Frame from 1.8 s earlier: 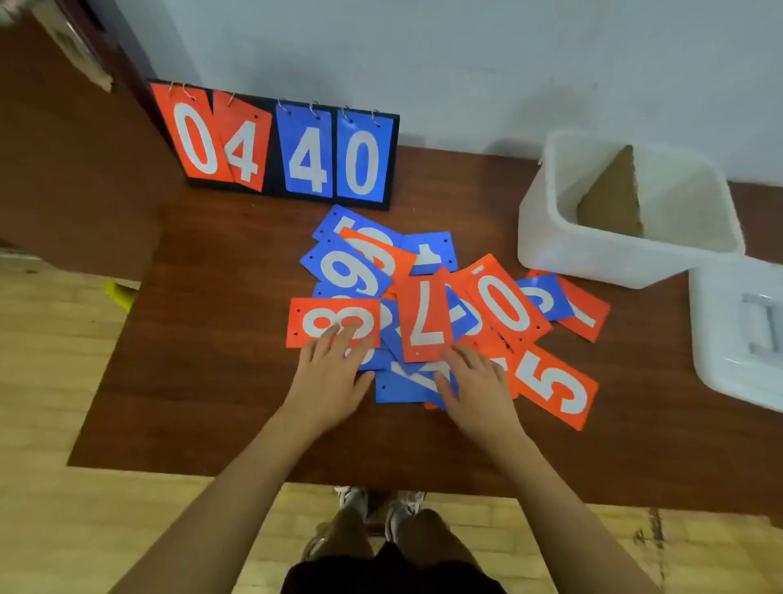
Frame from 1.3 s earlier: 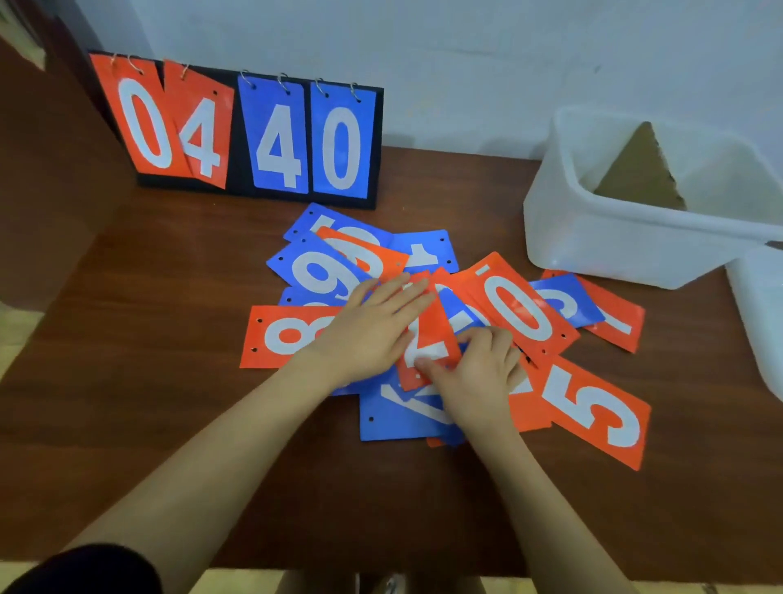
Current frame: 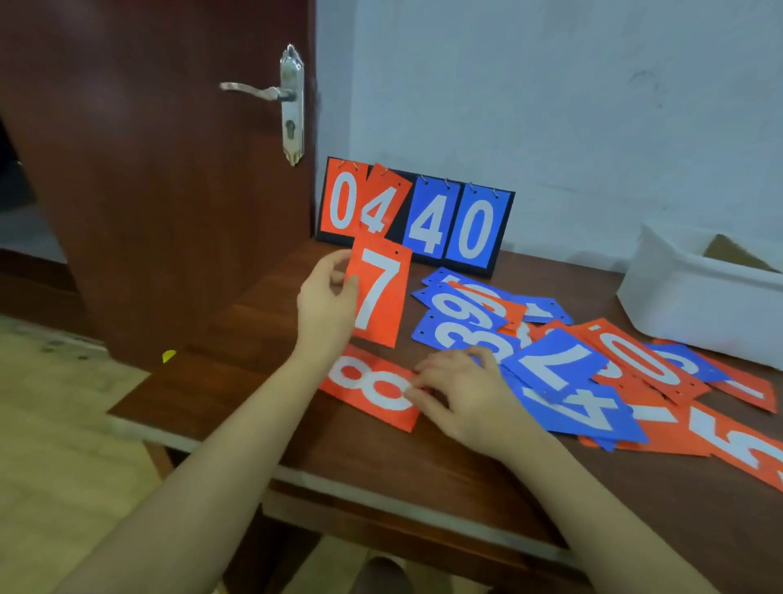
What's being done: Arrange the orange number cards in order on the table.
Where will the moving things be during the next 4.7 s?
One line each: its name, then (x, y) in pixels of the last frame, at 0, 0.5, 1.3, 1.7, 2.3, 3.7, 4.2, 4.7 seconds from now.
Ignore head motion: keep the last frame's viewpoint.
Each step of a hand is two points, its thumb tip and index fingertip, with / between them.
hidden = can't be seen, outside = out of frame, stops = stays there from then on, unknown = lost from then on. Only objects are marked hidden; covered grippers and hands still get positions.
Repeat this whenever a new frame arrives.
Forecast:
orange 7 card: (377, 290) (371, 372) (433, 357) (749, 532) outside outside stops
orange 8 card: (371, 385) (423, 363) (483, 331) outside outside stops
orange 0 card: (636, 359) (636, 359) (636, 359) (636, 359) (636, 359) (647, 372) (621, 362) (591, 351)
orange 1 card: (655, 423) (655, 423) (655, 423) (655, 423) (655, 423) (655, 423) (651, 406) outside
left hand: (357, 270)/(349, 251) (362, 360)/(345, 333) (427, 353)/(415, 307) (730, 508)/(687, 448) outside (623, 338)/(628, 324) unknown
right hand: (403, 389)/(408, 384) (419, 383)/(463, 368) (517, 343)/(532, 300) outside outside (704, 349)/(705, 323) (650, 408)/(682, 391) (774, 360)/outside

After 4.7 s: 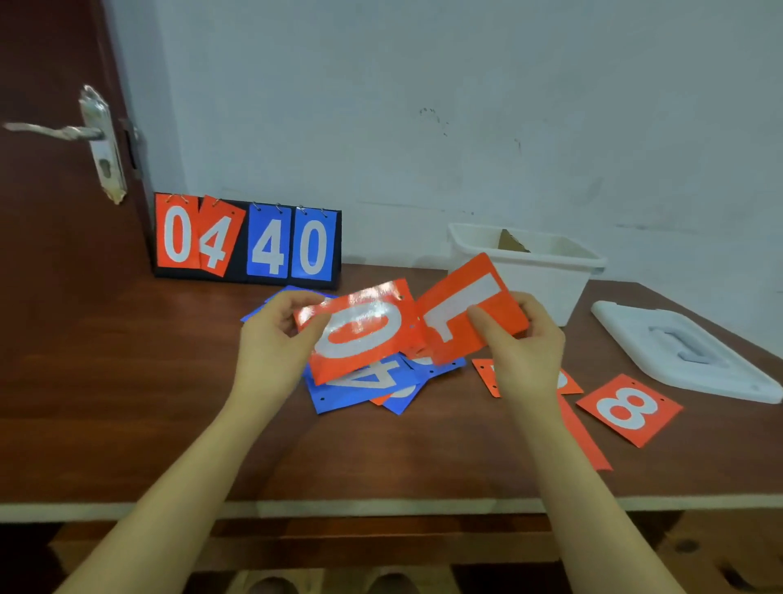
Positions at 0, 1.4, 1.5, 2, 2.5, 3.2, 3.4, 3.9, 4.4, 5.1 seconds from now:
orange 0 card: (360, 329) (106, 405) (108, 403) (93, 406) (22, 413) (5, 419) stops
orange 1 card: (465, 309) (150, 378) (157, 376) (172, 402) (89, 428) (112, 422) stops
blue 4 card: (361, 380) (361, 380) (361, 380) (361, 380) (361, 380) (352, 383) (370, 385) (368, 398) (380, 391) (239, 335)
blue 3 card: (292, 347) (292, 347) (292, 347) (292, 347) (292, 347) (292, 347) (299, 350) (302, 346) (300, 338) (306, 338)
left hand: (328, 309)/(325, 295) (113, 430)/(131, 399) (114, 430)/(128, 394) (96, 423)/(104, 399) (5, 429)/(25, 400) (258, 379)/(263, 362) (329, 370)/(323, 344) (340, 369)/(337, 351) (336, 358)/(334, 349) (218, 317)/(212, 302)
right hand: (470, 310)/(481, 300) (191, 410)/(183, 378) (183, 397)/(176, 373) (174, 405)/(159, 386) (72, 425)/(83, 403) (330, 375)/(361, 358) (347, 389)/(382, 366) (373, 386)/(384, 369) (381, 375)/(396, 363) (309, 338)/(322, 319)

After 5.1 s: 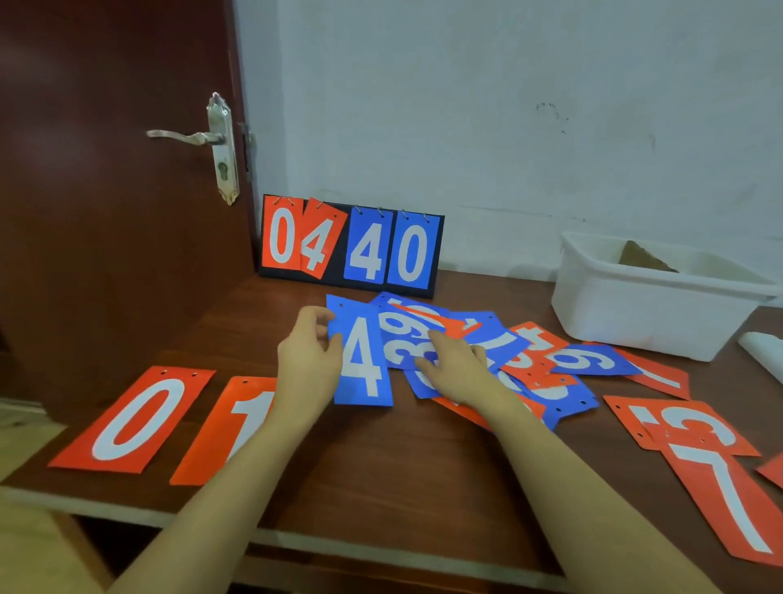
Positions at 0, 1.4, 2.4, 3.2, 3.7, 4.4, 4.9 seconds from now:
blue 4 card: (358, 352) (441, 410) (436, 373) stops
blue 3 card: (410, 353) (383, 330) (365, 349) stops
blue 2 card: hidden hidden hidden hidden (618, 359) (554, 364) (520, 360)
left hand: (335, 330)/(330, 313) (368, 321)/(365, 302) (380, 359)/(383, 347) (523, 387)/(517, 367) (563, 351)/(555, 313) (548, 340)/(549, 314) (511, 349)/(503, 329)
right hand: (417, 354)/(427, 334) (446, 385)/(453, 348) (444, 358)/(447, 342) (556, 379)/(558, 391) (635, 379)/(634, 368) (640, 334)/(624, 324) (580, 372)/(599, 356)

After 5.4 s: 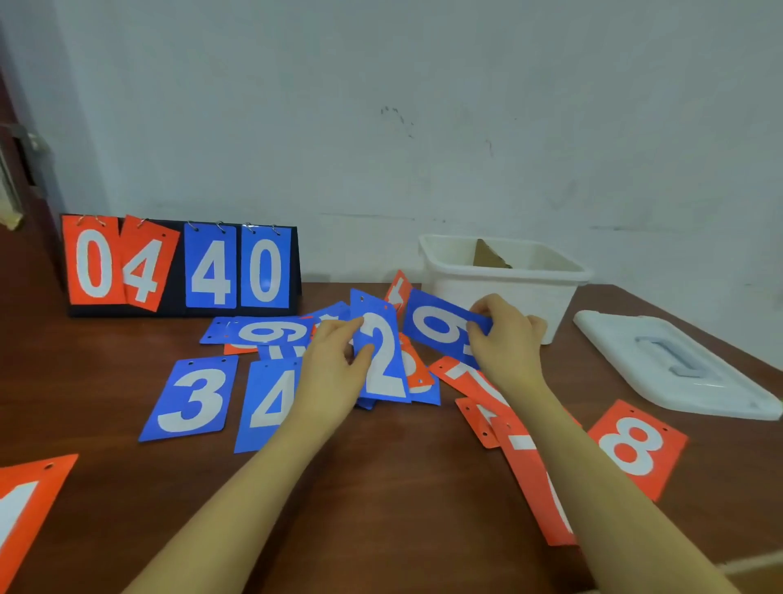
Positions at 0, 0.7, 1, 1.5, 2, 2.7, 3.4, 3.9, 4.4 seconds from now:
blue 3 card: (192, 398) (192, 398) (192, 398) (192, 398) (192, 398) (151, 415) (190, 401) stops
blue 2 card: (378, 348) (204, 484) (183, 518) (145, 380) (154, 377) (128, 387) stops
blue 6 card: (443, 327) (271, 436) (229, 453) (256, 353) (266, 410) (313, 369) (414, 369) (442, 391) (428, 376)
orange 7 card: (475, 385) (475, 385) (475, 385) (475, 385) (475, 385) (475, 385) (495, 385) (507, 391) (506, 361)
left hand: (368, 339)/(360, 308) (205, 398)/(216, 388) (203, 426)/(202, 418) (108, 372)/(107, 351) (125, 387)/(126, 350) (256, 349)/(249, 322) (386, 352)/(385, 340) (449, 386)/(442, 360) (497, 421)/(503, 403)
right hand: (478, 320)/(475, 315) (288, 397)/(268, 383) (257, 394)/(245, 356) (280, 340)/(285, 345) (274, 375)/(279, 384) (329, 338)/(332, 348) (483, 403)/(475, 376) (511, 374)/(518, 362) (522, 346)/(526, 337)

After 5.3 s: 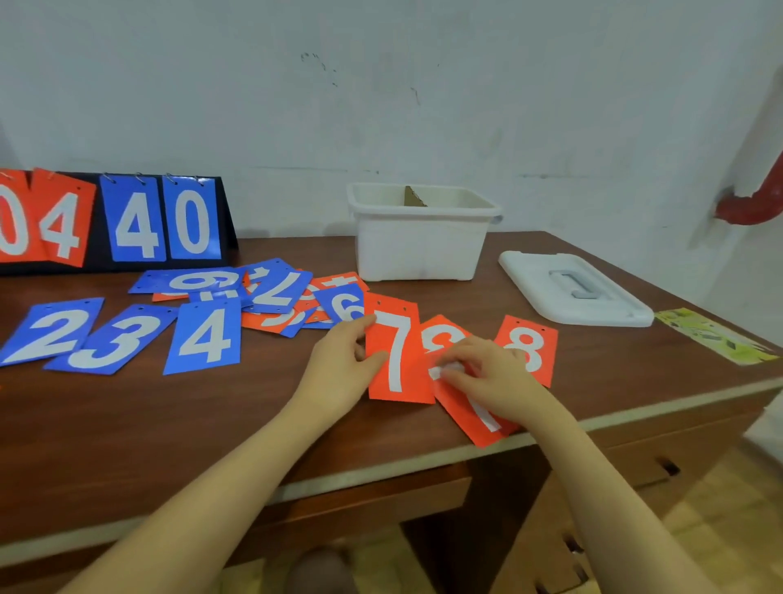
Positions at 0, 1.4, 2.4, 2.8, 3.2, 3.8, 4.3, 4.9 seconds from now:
blue 6 card: (343, 304) (343, 304) (343, 304) (345, 307) (359, 312) (366, 315) stops
orange 7 card: (395, 349) (471, 393) (508, 383) stops
orange 5 card: (443, 339) (394, 315) (342, 405) stops
orange 9 card: hidden hidden hidden hidden (301, 287) (291, 273) (271, 250) (243, 279)
orange 4 card: (339, 284) (339, 284) (339, 284) (339, 284) (339, 284) hidden hidden (317, 296)
left hand: (383, 345)/(375, 305) (367, 280)/(353, 251) (314, 377)/(324, 346) (288, 319)/(286, 299) (291, 307)/(281, 295) (272, 294)/(266, 290) (261, 256)/(237, 240) (228, 268)/(217, 247)
right hand: (442, 363)/(430, 361) (451, 340)/(453, 358) (359, 348)/(361, 352) (336, 312)/(375, 294) (340, 290)/(345, 275) (310, 287)/(322, 278) (293, 266)/(300, 258) (319, 298)/(331, 280)

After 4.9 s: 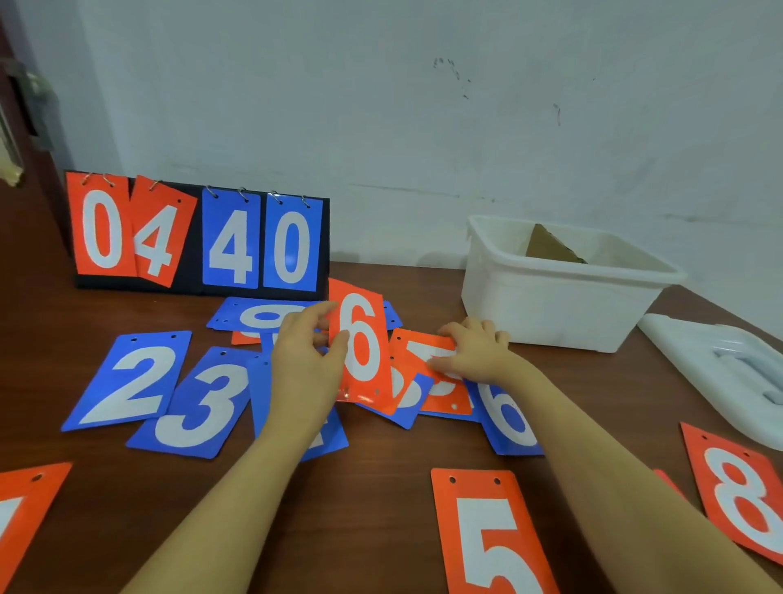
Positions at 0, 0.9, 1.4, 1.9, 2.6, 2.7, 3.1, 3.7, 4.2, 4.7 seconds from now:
orange 8 card: (738, 492) (738, 492) (738, 492) (738, 492) (738, 492) (738, 492) (739, 486) outside outside outside
blue 6 card: (510, 416) (510, 416) (510, 416) (510, 416) (510, 416) (510, 416) (510, 416) (510, 416) (506, 424) (551, 405)
orange 9 card: (360, 342) (359, 439) (350, 524) (537, 416) (583, 458) (620, 469) outside outside outside outside
orange 4 card: (423, 353) (447, 406) (437, 527) (393, 533) (342, 567) stops
left hand: (343, 325)/(330, 296) (374, 356)/(382, 349) (374, 504)/(357, 460) (348, 458)/(334, 398) (619, 529)/(573, 437) (673, 541)/(640, 443) outside/(776, 504) outside (456, 398)/(438, 384) (406, 386)/(399, 357)
right hand: (429, 358)/(439, 332) (484, 406)/(488, 398) (473, 513)/(486, 487) (603, 508)/(622, 454) outside/(749, 540) (756, 582)/(779, 520) outside outside (499, 392)/(487, 393) (429, 371)/(468, 365)

